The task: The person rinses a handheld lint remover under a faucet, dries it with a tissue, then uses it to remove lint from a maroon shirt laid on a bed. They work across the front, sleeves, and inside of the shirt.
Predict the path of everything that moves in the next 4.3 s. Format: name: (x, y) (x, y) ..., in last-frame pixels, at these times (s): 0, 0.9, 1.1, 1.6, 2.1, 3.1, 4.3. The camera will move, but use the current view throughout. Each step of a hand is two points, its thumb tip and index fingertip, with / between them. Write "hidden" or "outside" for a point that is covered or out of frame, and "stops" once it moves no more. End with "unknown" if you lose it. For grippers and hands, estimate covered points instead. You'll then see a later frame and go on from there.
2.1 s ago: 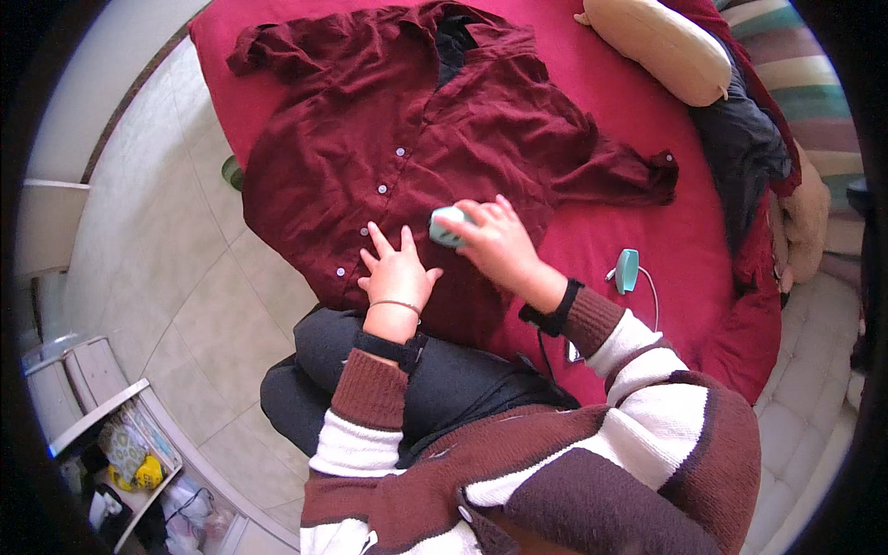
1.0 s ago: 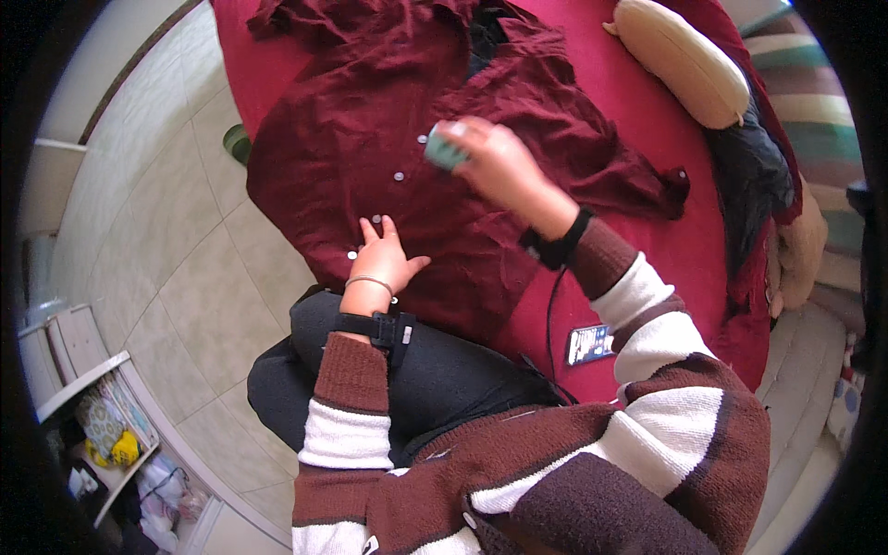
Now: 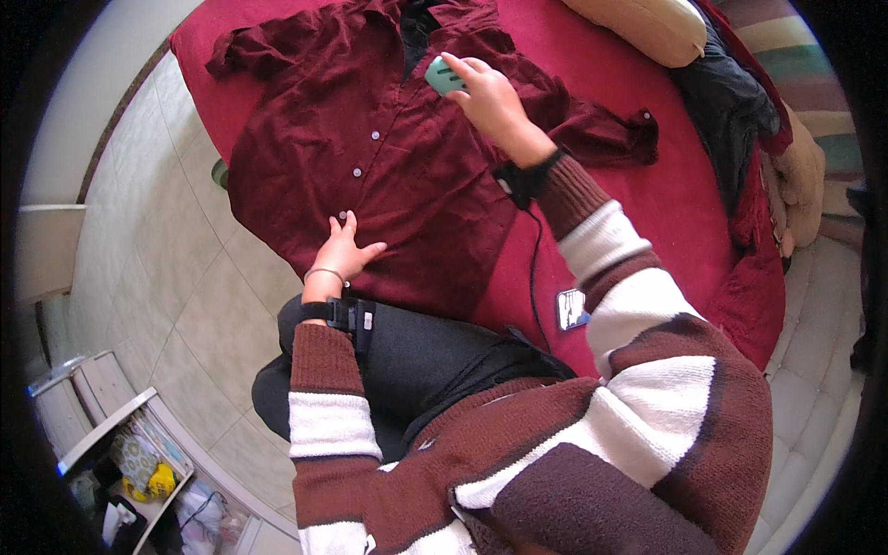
mint green lint remover: (444, 76) (511, 243) (492, 244) (480, 213) (468, 263) (513, 127) (555, 138)
left hand: (383, 248)/(344, 208) (368, 246)/(331, 204) (377, 250)/(339, 206) (457, 325)/(444, 308) (463, 327)/(447, 311) (468, 324)/(448, 315) (223, 295)/(202, 268)
right hand: (452, 98)/(443, 62) (526, 218)/(473, 225) (509, 233)/(469, 224) (486, 233)/(471, 203) (481, 271)/(457, 246) (513, 143)/(519, 109) (567, 131)/(556, 115)

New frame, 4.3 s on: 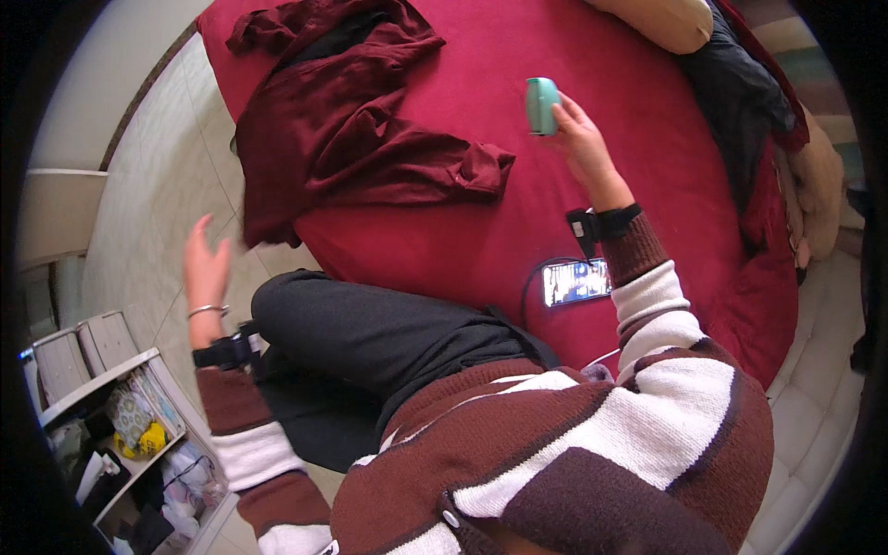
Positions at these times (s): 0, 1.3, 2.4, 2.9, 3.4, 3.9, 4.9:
mint green lint remover: (542, 107) (517, 107) stops
maroon button-up shirt: (333, 125) (359, 143) (371, 178) (362, 186) (335, 167) (337, 158) (387, 89)
left hand: (221, 243)/(205, 217) (445, 240)/(449, 218) (470, 348)/(483, 337) (442, 320)/(432, 357) (339, 358)/(330, 315) (346, 414)/(308, 347) (288, 366)/(267, 321)
right hand: (557, 103)/(550, 91) (504, 172)/(504, 158) (565, 324)/(564, 317) (512, 374)/(515, 357) (436, 233)/(423, 229) (389, 57)/(400, 61) outside

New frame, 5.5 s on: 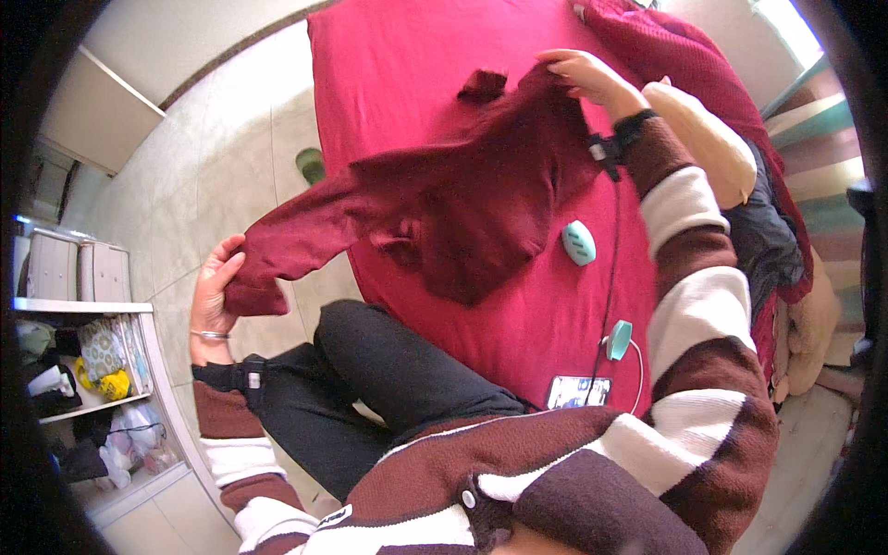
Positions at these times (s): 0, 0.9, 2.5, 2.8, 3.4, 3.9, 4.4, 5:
mint green lint remover: (579, 243) (579, 243) (500, 270) (489, 276) (440, 266) (499, 163) (445, 278) (488, 208)
maroon button-up shirt: (472, 194) (508, 159) (510, 189) stops
left hand: (233, 257)/(234, 236) (393, 298)/(396, 260) (456, 370)/(449, 325) (458, 361)/(451, 327) (422, 330)/(402, 287) (416, 327)/(402, 289) (412, 318)/(401, 293) (414, 320)/(398, 289)
right hand: (552, 62)/(537, 54) (613, 127)/(608, 110) (506, 265)/(497, 239) (480, 295)/(486, 254) (442, 285)/(422, 264) (499, 177)/(487, 149) (456, 295)/(434, 274) (491, 223)/(479, 199)

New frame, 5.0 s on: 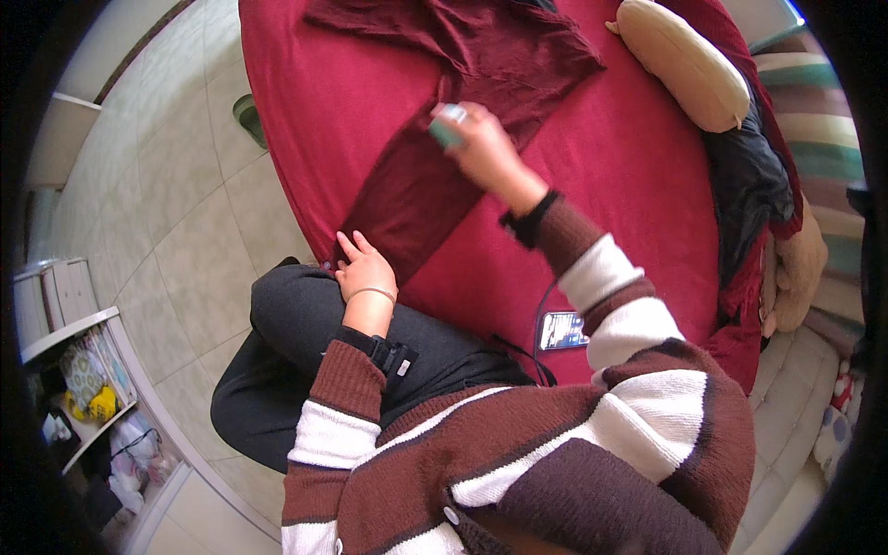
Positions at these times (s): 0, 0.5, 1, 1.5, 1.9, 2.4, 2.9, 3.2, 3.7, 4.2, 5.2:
mint green lint remover: (447, 126) (535, 104) (415, 238) (546, 91) (426, 231) (520, 125) (507, 111) (388, 181) (450, 86) (409, 121) (466, 137)
left hand: (374, 266)/(353, 234) (388, 293)/(352, 232) (375, 278)/(349, 233) (389, 289)/(351, 227) (404, 303)/(382, 298) (397, 285)/(379, 285) (388, 288)/(367, 253) (371, 262)/(365, 258) (393, 301)/(366, 257) (390, 299)/(364, 253) (403, 303)/(391, 270)
right hand: (452, 145)/(435, 119) (528, 117)/(523, 89) (434, 249)/(405, 231) (538, 108)/(537, 75) (439, 243)/(414, 226) (519, 140)/(511, 108) (505, 128)/(493, 93) (415, 191)/(379, 172) (448, 104)/(437, 70) (420, 141)/(398, 113) (469, 156)/(454, 127)

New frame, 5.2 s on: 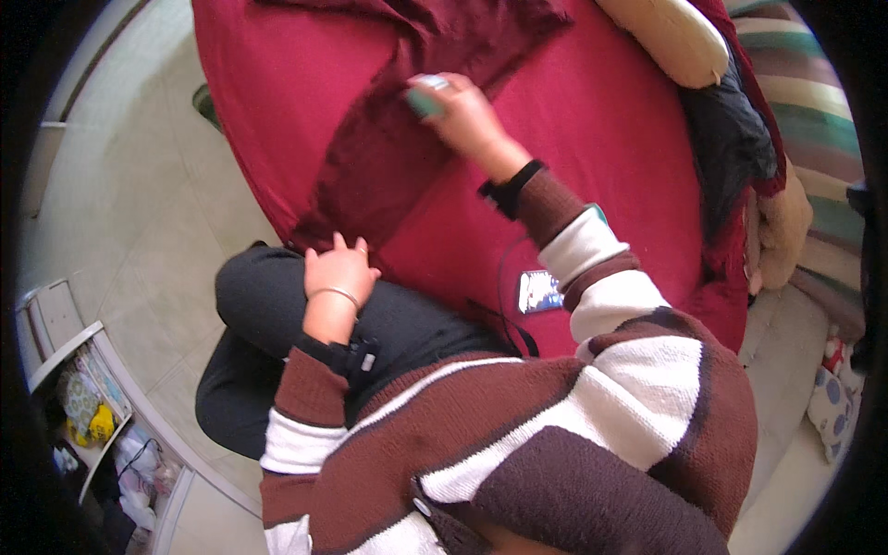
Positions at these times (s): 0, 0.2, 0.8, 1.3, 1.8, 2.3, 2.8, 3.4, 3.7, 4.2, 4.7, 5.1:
mint green lint remover: (426, 97) (373, 198) (360, 188) (496, 31) (456, 83) (404, 201) (544, 65) (430, 249) (485, 148) (436, 244) (472, 203) (494, 168)
maroon button-up shirt: (451, 55) (451, 55) (451, 55) (451, 55) (451, 55) (451, 55) (451, 55) (451, 55) (451, 55) (451, 55) (451, 55) (429, 28)
left hand: (374, 274)/(359, 242) (370, 273)/(356, 239) (371, 273)/(356, 245) (373, 274)/(357, 243) (377, 277)/(360, 247) (376, 278)/(357, 249) (370, 272)/(351, 246) (348, 249)/(341, 239) (339, 241)/(338, 239) (339, 238)/(337, 233) (316, 228)/(312, 220) (286, 220)/(286, 214)
right hand: (431, 117)/(413, 88) (394, 206)/(360, 187) (374, 202)/(349, 175) (486, 34)/(486, 20) (464, 96)/(444, 69) (426, 207)/(395, 183) (529, 83)/(544, 44) (446, 261)/(430, 223) (496, 168)/(490, 133) (448, 266)/(430, 230) (478, 225)/(477, 185) (483, 198)/(491, 154)

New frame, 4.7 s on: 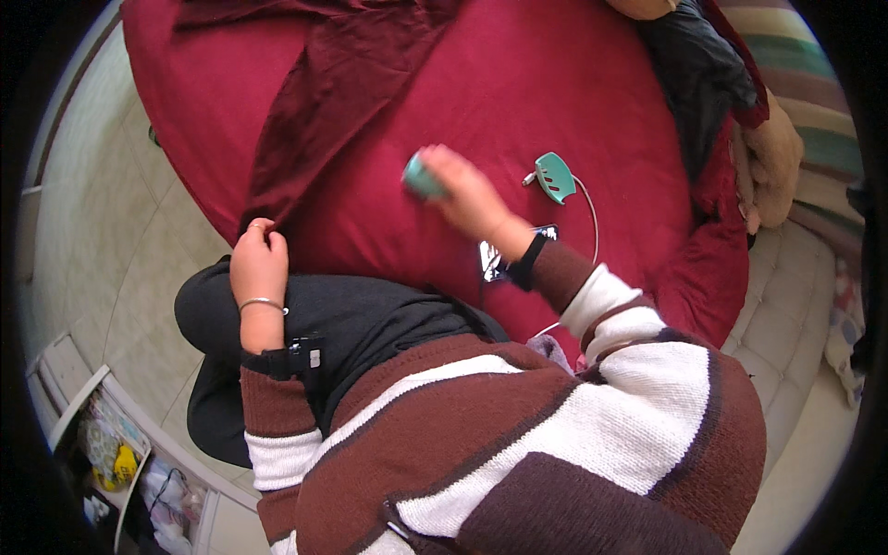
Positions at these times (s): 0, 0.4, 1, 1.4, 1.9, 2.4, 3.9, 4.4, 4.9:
mint green lint remover: (423, 176) (474, 135) (662, 234) (611, 183) (649, 213) (484, 104) (446, 136) (424, 164) (440, 158)
maroon button-up shirt: (350, 62) (360, 9) (375, 1) outside (367, 1) (356, 2) (351, 28) (338, 22) outside
left hand: (270, 231)/(268, 224) (242, 229)/(243, 223) (238, 227)/(238, 222) (241, 229)/(241, 223) (245, 229)/(245, 223) (247, 229)/(247, 223) (220, 222)/(231, 214) (219, 225)/(229, 216) (219, 277)/(226, 265)
right hand: (435, 198)/(425, 157) (432, 168)/(430, 122) (642, 224)/(661, 226) (590, 183)/(619, 179) (632, 193)/(647, 202) (462, 130)/(480, 92) (456, 128)/(419, 147) (429, 153)/(417, 146) outside

